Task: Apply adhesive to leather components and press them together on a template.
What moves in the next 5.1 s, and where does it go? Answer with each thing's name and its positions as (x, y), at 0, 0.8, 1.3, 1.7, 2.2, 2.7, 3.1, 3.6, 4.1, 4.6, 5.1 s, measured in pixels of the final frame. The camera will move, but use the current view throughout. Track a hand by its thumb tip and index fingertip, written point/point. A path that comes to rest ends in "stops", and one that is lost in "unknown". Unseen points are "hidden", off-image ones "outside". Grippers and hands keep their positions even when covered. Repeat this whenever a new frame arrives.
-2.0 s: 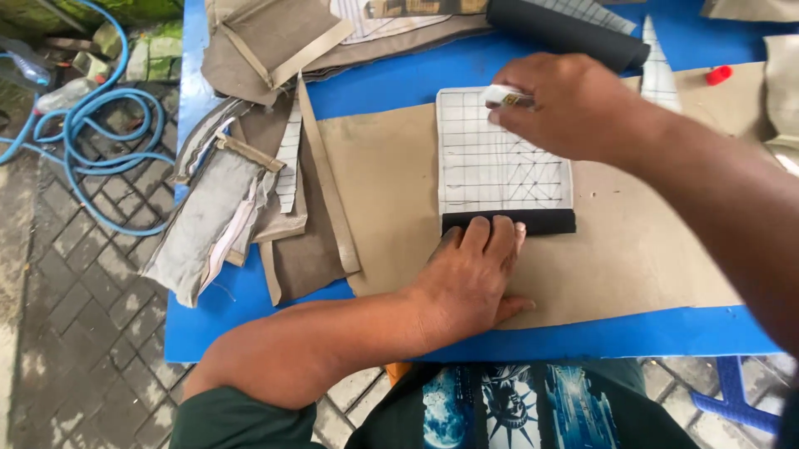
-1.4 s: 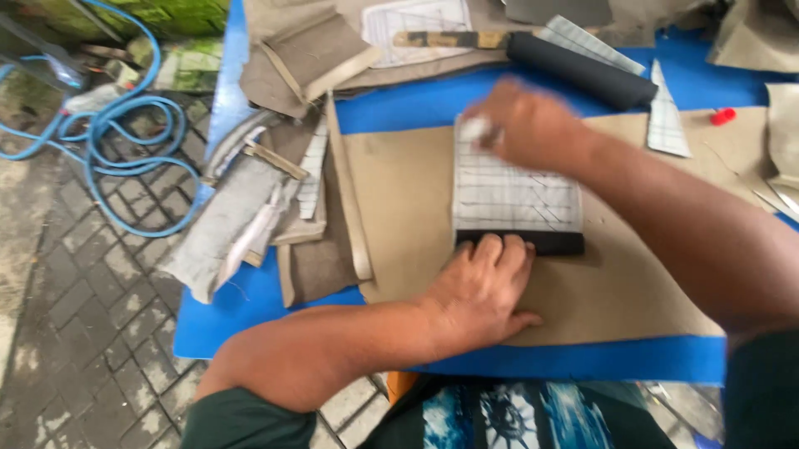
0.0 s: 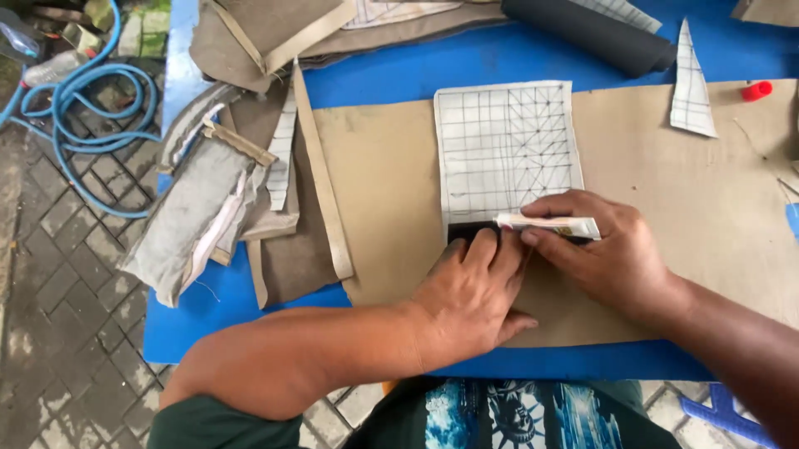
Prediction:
small white glue tube: (549, 226) (556, 213) (617, 210) (555, 210) (556, 210) (571, 210) (560, 220) (563, 202) (548, 200) (584, 219) (531, 205)
black leather rectangle with white grid backing: (509, 165) (510, 160) (511, 160) (511, 161) (509, 161) (509, 163) (506, 165) (508, 155) (509, 149) (528, 183) (524, 177)
left hand: (535, 321)/(520, 247) (538, 325)/(527, 230) (539, 313)/(526, 232) (495, 263)/(516, 212) (494, 267)/(511, 220) (482, 235)/(490, 204) (472, 229)/(481, 219) (488, 228)/(484, 210) (475, 200)/(472, 205) (538, 328)/(530, 241) (531, 349)/(528, 244)
right hand: (530, 236)/(529, 210) (539, 224)/(535, 199) (593, 213)/(591, 198) (545, 247)/(538, 213) (556, 248)/(540, 212) (559, 232)/(549, 209) (553, 231)/(539, 223) (554, 219)/(544, 197) (550, 213)/(534, 203) (569, 256)/(554, 209) (528, 217)/(528, 184)

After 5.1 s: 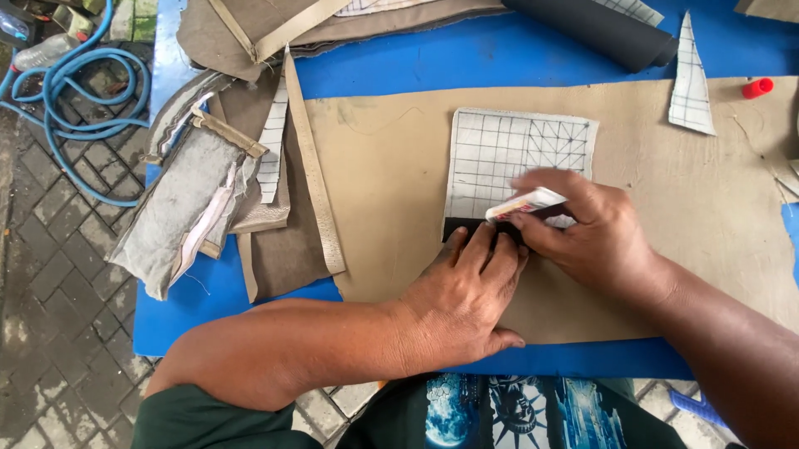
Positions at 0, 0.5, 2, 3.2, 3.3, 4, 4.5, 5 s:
small white glue tube: (524, 203) (486, 223) (564, 207) (671, 182) (668, 180) (483, 150) (536, 144) (551, 149)
left hand: (522, 347)/(520, 243) (522, 346)/(509, 253) (510, 285)/(512, 218) (523, 294)/(522, 203) (523, 294)/(523, 205) (516, 296)/(523, 208) (526, 292)/(520, 201) (498, 230)/(525, 195)
right hand: (521, 216)/(521, 183) (494, 236)/(472, 213) (558, 209)/(547, 190) (670, 170)/(651, 160) (669, 162)/(637, 154) (468, 159)/(465, 129) (519, 157)/(515, 162) (543, 235)/(542, 198)

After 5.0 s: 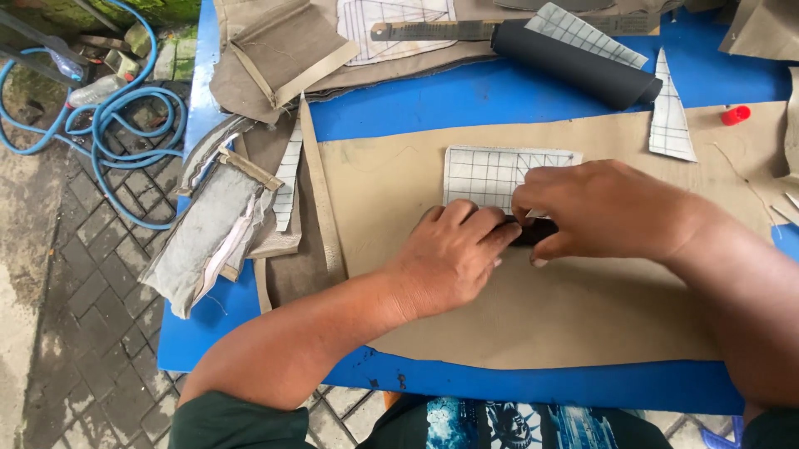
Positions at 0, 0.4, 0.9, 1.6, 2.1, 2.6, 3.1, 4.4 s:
small white glue tube: (542, 182) (554, 184) (543, 135) (491, 153) (573, 154) (556, 167) (551, 151) (542, 145)
black leather rectangle with white grid backing: (506, 193) (513, 189) (515, 187) (486, 179) (517, 186) (511, 173) (517, 172) (490, 181)
left hand: (494, 257)/(517, 225) (519, 281)/(527, 219) (519, 288)/(509, 201) (522, 287)/(509, 200) (521, 286)/(508, 200) (524, 285)/(525, 208) (519, 272)/(523, 196) (458, 203)/(485, 192)
right hand: (537, 262)/(536, 227) (538, 205)/(533, 191) (527, 145)/(517, 121) (481, 156)/(476, 154) (555, 156)/(570, 164) (540, 181)/(536, 167) (536, 170)/(537, 154) (517, 168)/(515, 159)

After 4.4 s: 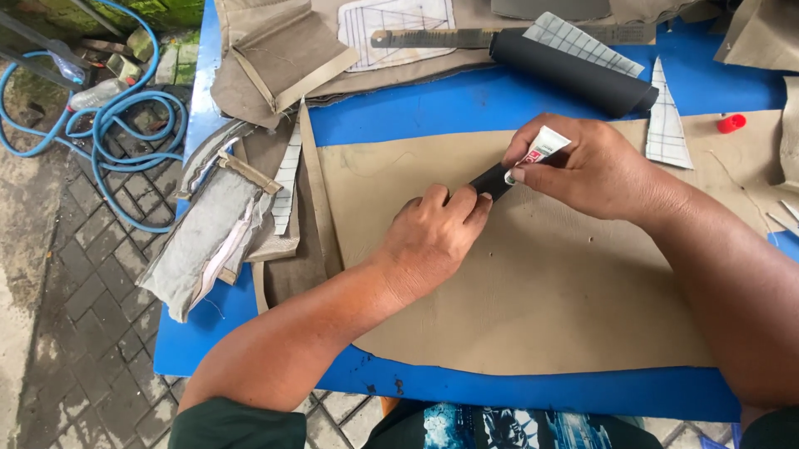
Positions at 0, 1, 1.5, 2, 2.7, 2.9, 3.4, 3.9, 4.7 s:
small white glue tube: (538, 151) (542, 158) (551, 152) (582, 121) (517, 183) (521, 164) (530, 147) (515, 167) (560, 146)
black leather rectangle with white grid backing: (487, 186) (487, 187) (487, 188) (489, 187) (482, 189) (482, 188) (480, 206) (479, 182) (515, 215)
left hand: (455, 208)/(482, 196) (455, 210)/(482, 195) (453, 212)/(484, 194) (453, 211)/(486, 199) (473, 215)/(444, 139) (463, 220)/(446, 143) (461, 224)/(476, 191) (465, 221)/(457, 150) (487, 231)/(491, 198)
right hand: (514, 173)/(512, 164) (523, 180)/(513, 175) (523, 175)/(520, 171) (565, 131)/(547, 134) (487, 199)/(505, 209) (503, 199)/(509, 173) (515, 174)/(513, 152) (494, 187)/(501, 181) (544, 140)/(527, 139)

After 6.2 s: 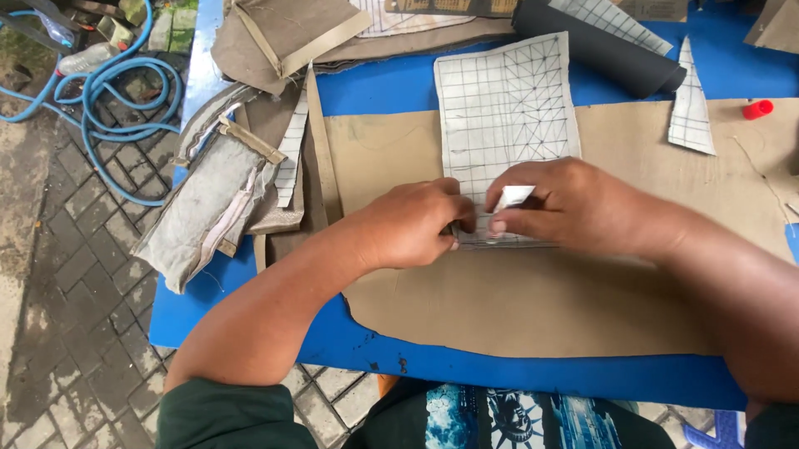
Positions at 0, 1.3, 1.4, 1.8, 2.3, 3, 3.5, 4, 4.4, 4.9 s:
small white glue tube: (509, 202) (562, 180) (557, 203) (564, 181) (566, 187) (532, 179) (494, 186) (576, 164) (555, 191) (558, 166)
black leather rectangle with white grid backing: (508, 143) (510, 142) (510, 143) (508, 134) (511, 132) (513, 133) (513, 130) (511, 132) (510, 130) (509, 119)
left hand: (454, 244)/(470, 231) (484, 281)/(478, 221) (487, 270)/(482, 232) (476, 211)/(483, 202) (514, 272)/(531, 215) (535, 326)/(517, 215) (536, 321)/(511, 215) (535, 288)/(527, 205) (502, 232)/(519, 200) (449, 177)/(472, 192)
right hand: (493, 224)/(488, 219) (558, 199)/(541, 192) (550, 246)/(552, 232) (561, 215)/(553, 188) (563, 217)/(574, 210) (511, 192)/(517, 186) (479, 206)/(474, 189) (559, 183)/(559, 179) (561, 231)/(551, 201) (564, 183)/(556, 164)

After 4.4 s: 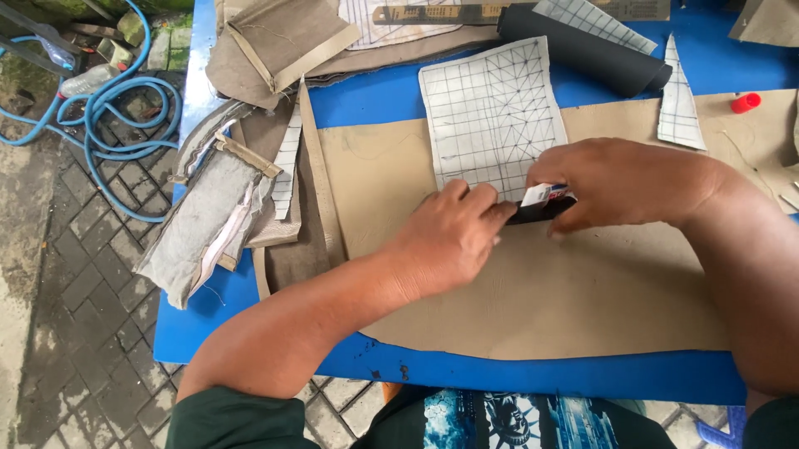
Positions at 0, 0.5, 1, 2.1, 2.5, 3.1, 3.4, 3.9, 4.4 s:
small white glue tube: (544, 193) (547, 168) (553, 203) (481, 190) (566, 182) (553, 189) (549, 178) (536, 199) (499, 152)
black leather rectangle with white grid backing: (497, 136) (495, 125) (516, 142) (517, 149) (518, 159) (515, 151) (519, 145) (498, 162) (493, 163)
left hand: (494, 236)/(509, 204) (440, 184)/(462, 198) (472, 200)/(467, 221) (523, 323)/(513, 233) (526, 292)/(528, 218) (493, 220)/(512, 200) (479, 180)/(473, 196) (460, 214)/(483, 212) (529, 320)/(513, 224)
right hand: (551, 233)/(541, 204) (553, 185)/(544, 167) (571, 210)/(553, 202) (470, 207)/(459, 187) (557, 192)/(550, 192) (551, 212)/(545, 203) (557, 187)/(547, 177) (543, 216)/(543, 202) (499, 179)/(494, 163)

